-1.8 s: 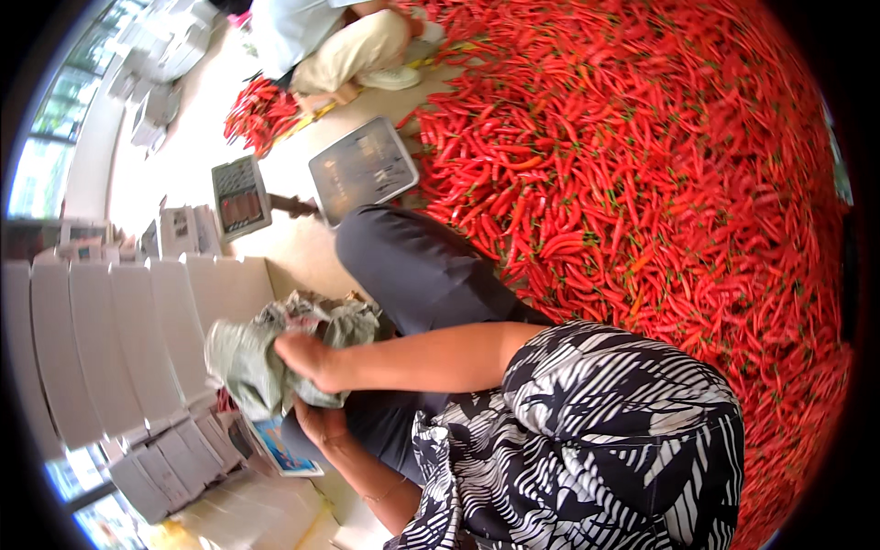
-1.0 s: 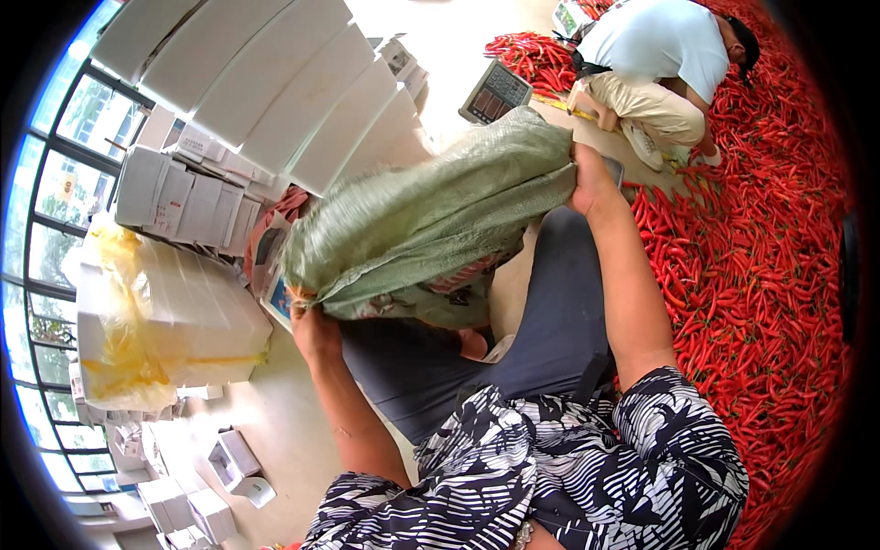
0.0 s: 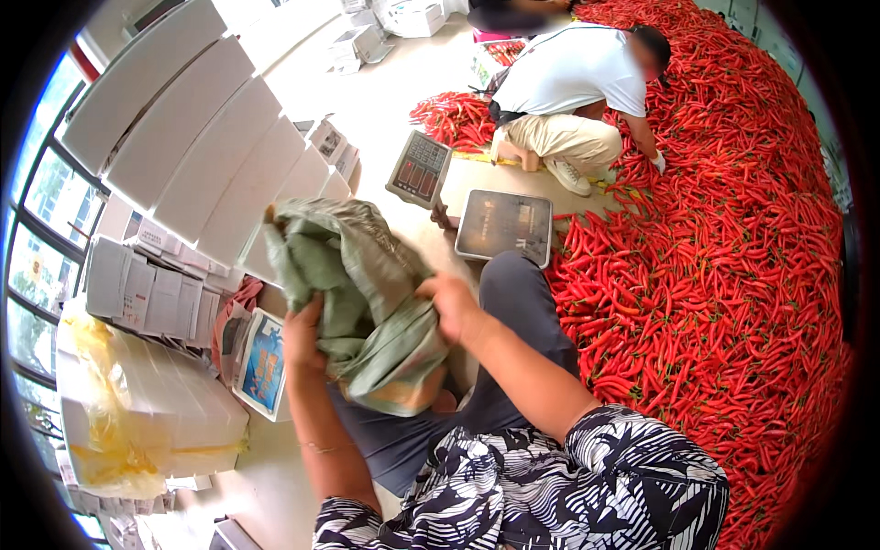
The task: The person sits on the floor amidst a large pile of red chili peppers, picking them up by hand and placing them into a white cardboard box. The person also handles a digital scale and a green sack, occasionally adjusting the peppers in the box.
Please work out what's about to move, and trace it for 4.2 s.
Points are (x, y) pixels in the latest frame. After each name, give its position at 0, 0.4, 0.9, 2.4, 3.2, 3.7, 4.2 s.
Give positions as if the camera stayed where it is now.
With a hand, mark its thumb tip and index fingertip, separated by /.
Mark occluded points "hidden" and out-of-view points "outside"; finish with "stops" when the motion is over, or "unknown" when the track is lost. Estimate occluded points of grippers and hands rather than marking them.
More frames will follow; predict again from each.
green woven sack: (360, 300) (353, 319) (381, 315) (378, 323) (412, 307) (387, 320) (398, 280)
left hand: (313, 298)/(319, 290) (238, 364)/(251, 344) (279, 309)/(277, 303) (298, 354)/(286, 326) (388, 307)/(388, 298) (353, 356)/(355, 357) (380, 317)/(376, 320)
right hand: (416, 283)/(398, 279) (454, 216)/(444, 212) (396, 269)/(388, 259) (439, 376)/(445, 369) (407, 354)/(406, 354) (384, 359)/(382, 357) (435, 308)/(434, 307)

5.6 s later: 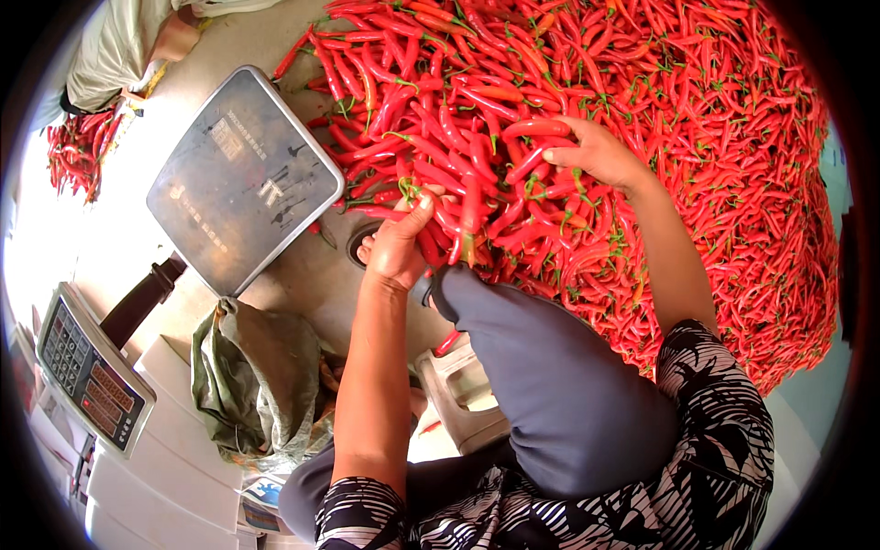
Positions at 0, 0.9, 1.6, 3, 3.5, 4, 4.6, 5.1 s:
green woven sack: (261, 382) (249, 412) (257, 391) stops
left hand: (431, 197)/(442, 185) (265, 388)/(262, 385) (356, 517)/(343, 511) outside outside outside outside outside
right hand: (547, 151)/(536, 131) (427, 245)/(423, 236) (353, 324)/(341, 316) outside outside outside outside outside

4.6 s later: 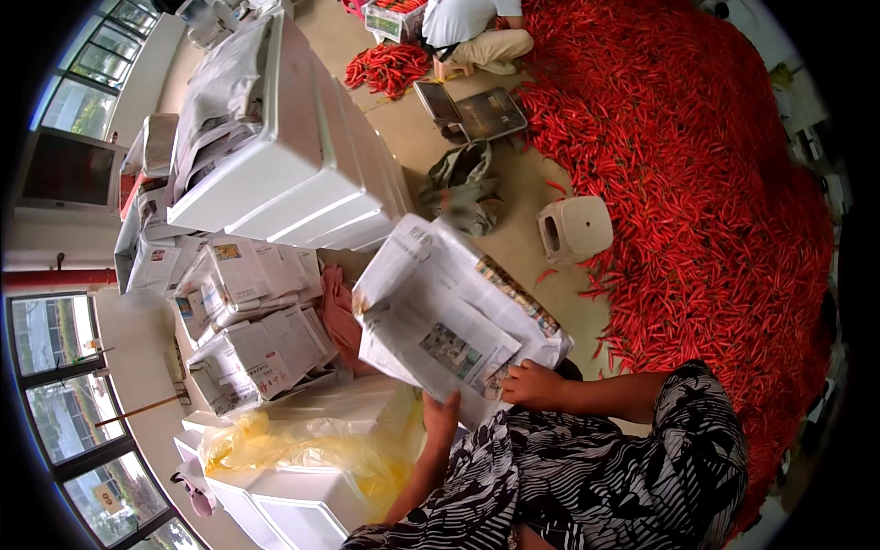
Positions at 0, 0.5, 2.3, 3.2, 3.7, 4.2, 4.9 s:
green woven sack: (462, 187) (462, 187) (462, 187) (462, 187) (462, 187) (462, 187) (462, 207)
newspaper-lined white box: (454, 316) (538, 257) (502, 121) (480, 119) stops
beige plastic stool: (575, 228) (575, 228) (575, 228) (575, 228) (576, 228) (591, 268) hidden
left hand: (456, 394)/(443, 385) (503, 296)/(491, 283) (484, 145)/(478, 146) (504, 141)/(514, 147) (506, 167)/(511, 176) (478, 195)/(467, 178) (479, 216)/(478, 219)
right hand: (516, 400)/(517, 398) (583, 267)/(596, 242) (526, 131)/(531, 141) (557, 147)/(561, 146) (598, 227)/(608, 227) (605, 274)/(608, 265) (567, 147)/(566, 140)

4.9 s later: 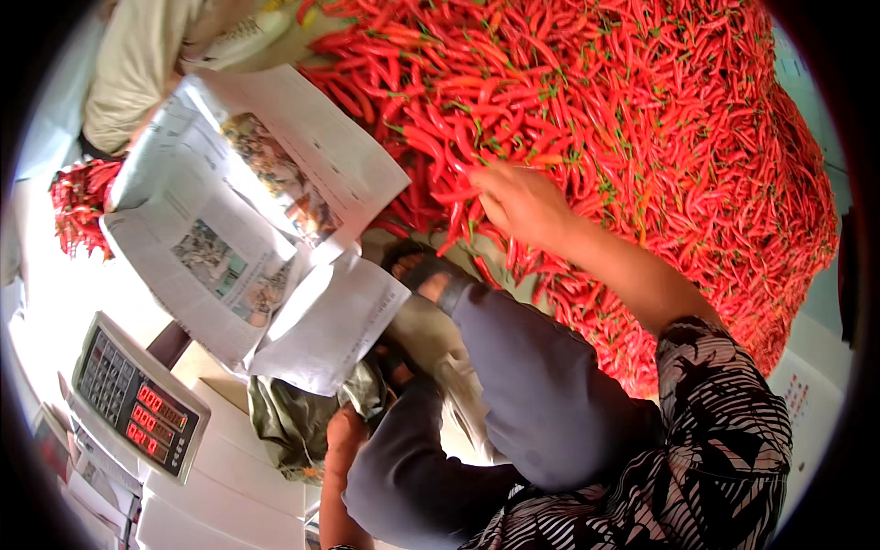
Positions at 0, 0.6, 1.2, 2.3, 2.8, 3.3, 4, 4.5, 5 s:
green woven sack: (323, 412) (360, 420) (454, 423) (409, 314) stops
bunch of red chili peppers: hidden hidden hidden hidden (433, 124) (385, 170) (368, 168) (404, 224) (436, 178)
long red chili pepper: hidden hidden hidden hidden hidden hidden (483, 98) (441, 184) (472, 178)
left hand: (358, 414)/(357, 406) (382, 421)/(376, 410) (448, 436)/(446, 425) (432, 163)/(448, 143) (448, 136)/(446, 132) (402, 164)/(400, 172) (391, 157)/(383, 154) (402, 200)/(402, 185) (462, 162)/(466, 154)
right hand: (483, 211)/(473, 187) (504, 229)/(499, 224) (506, 202)/(500, 196) (511, 177)/(508, 161) (539, 152)/(521, 146) (466, 109)/(470, 112) (481, 104)/(470, 99) (411, 119)/(414, 114) (482, 187)/(469, 184)

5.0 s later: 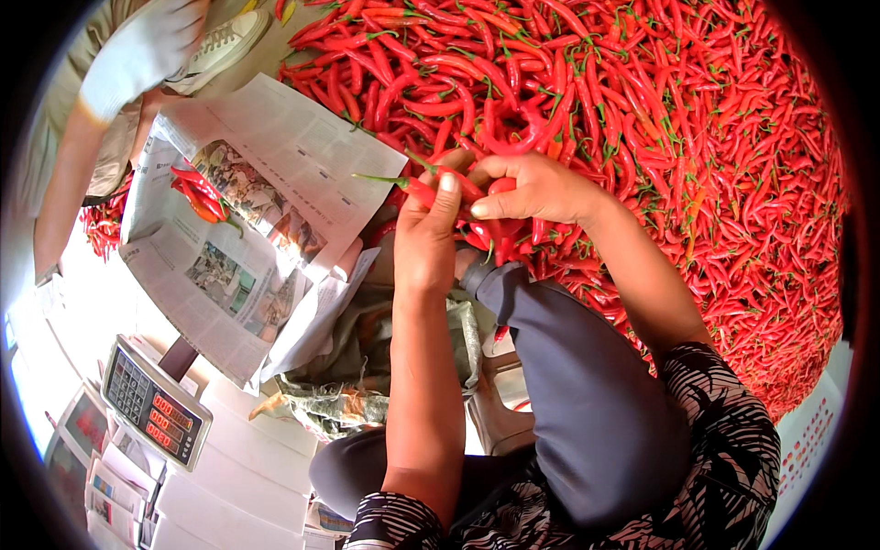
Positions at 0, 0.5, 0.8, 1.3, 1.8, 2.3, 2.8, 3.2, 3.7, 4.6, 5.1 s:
bunch of red chili peppers: (424, 192) (418, 200) (425, 196) (450, 207) (419, 208) (393, 206) (405, 196) (404, 196) (419, 192) (392, 213) (398, 207)
long red chili pepper: (467, 190) (483, 226) (471, 236) (503, 225) hidden hidden hidden hidden hidden hidden hidden
curved red chili pepper: (503, 206) (529, 187) (514, 180) (516, 155) hidden hidden hidden hidden hidden hidden hidden
left hand: (451, 173)/(464, 158) (431, 184)/(454, 174) (448, 184)/(461, 180) (472, 197)/(478, 191) (440, 193)/(442, 198) (412, 186)/(419, 186) (418, 180)/(435, 187) (426, 185)/(435, 185) (418, 173)/(442, 164) (419, 207)/(412, 189) (410, 194)/(417, 189)
right hand: (477, 204)/(468, 196) (510, 159)/(481, 161) (510, 161)/(483, 143) (525, 151)/(514, 139) (477, 121)/(471, 118) (507, 92)/(508, 76) (443, 105)/(437, 102) (435, 129)/(430, 113) (463, 202)/(444, 194) (380, 75)/(385, 63) (394, 94)/(400, 82)

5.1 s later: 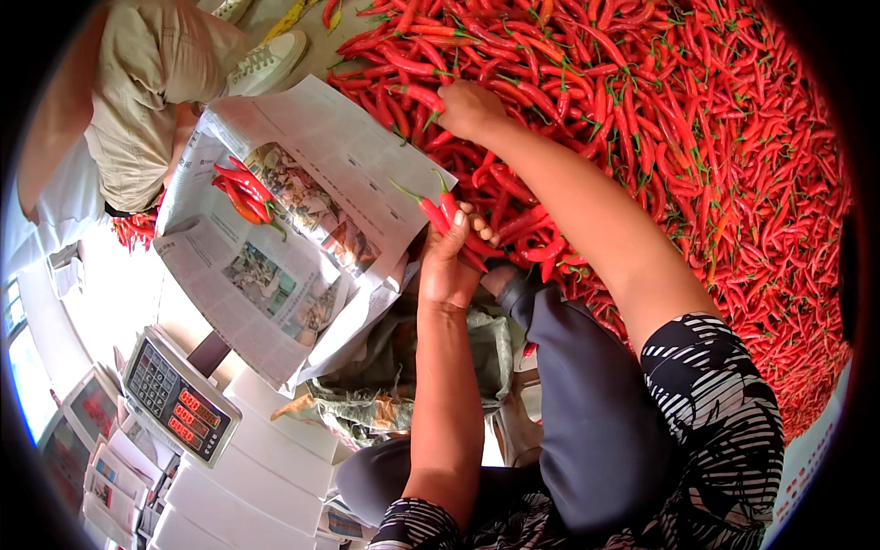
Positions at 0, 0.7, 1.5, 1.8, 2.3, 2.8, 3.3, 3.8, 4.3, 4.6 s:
bunch of red chili peppers: (445, 224) (486, 225) (480, 216) (487, 219) (483, 219) (486, 229) (253, 293) (309, 278) (322, 273) (322, 273)
left hand: (458, 212)/(463, 208) (464, 195)/(496, 186) (496, 213)/(491, 192) (515, 222)/(508, 198) (507, 216)/(504, 203) (517, 235)/(509, 216) (273, 277)/(269, 276) (303, 273)/(300, 281) (354, 305)/(340, 289) (459, 297)/(461, 283)
right hand: (438, 112)/(444, 100) (514, 194)/(488, 183) (512, 239)/(508, 208) (505, 203)/(522, 196) (526, 186)/(535, 182) (521, 228)/(500, 190) (496, 263)/(486, 257) (495, 257)/(483, 252) (406, 111)/(424, 109) (414, 103)/(417, 102)

